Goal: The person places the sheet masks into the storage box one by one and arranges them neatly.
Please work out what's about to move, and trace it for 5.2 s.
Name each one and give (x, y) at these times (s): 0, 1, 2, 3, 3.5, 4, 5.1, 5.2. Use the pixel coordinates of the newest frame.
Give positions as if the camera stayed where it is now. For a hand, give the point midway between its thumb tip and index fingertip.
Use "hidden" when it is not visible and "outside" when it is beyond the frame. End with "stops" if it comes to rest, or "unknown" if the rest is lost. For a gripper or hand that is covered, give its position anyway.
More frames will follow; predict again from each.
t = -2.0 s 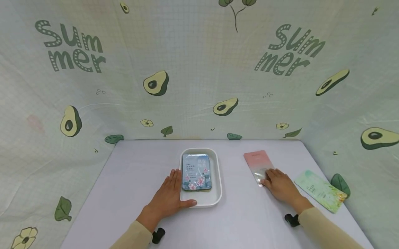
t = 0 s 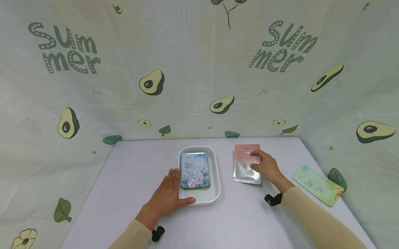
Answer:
pink and silver sheet mask packet: (247, 164) (231, 154) (196, 169) stops
green and yellow sheet mask packet: (318, 185) (318, 185) (318, 185) (318, 185) (318, 185) hidden (248, 170) (248, 170)
right hand: (254, 161) (239, 148) (200, 163) (226, 162) (288, 176) unknown

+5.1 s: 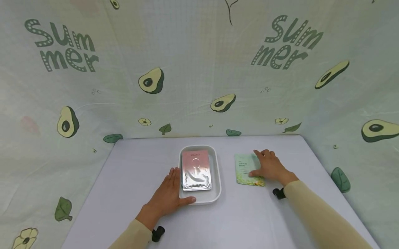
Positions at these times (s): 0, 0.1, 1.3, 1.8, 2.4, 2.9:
green and yellow sheet mask packet: (249, 169) (249, 170) (248, 171) (244, 165) (218, 154) (195, 167)
right hand: (254, 164) (254, 164) (255, 167) (253, 157) (226, 148) (202, 159)

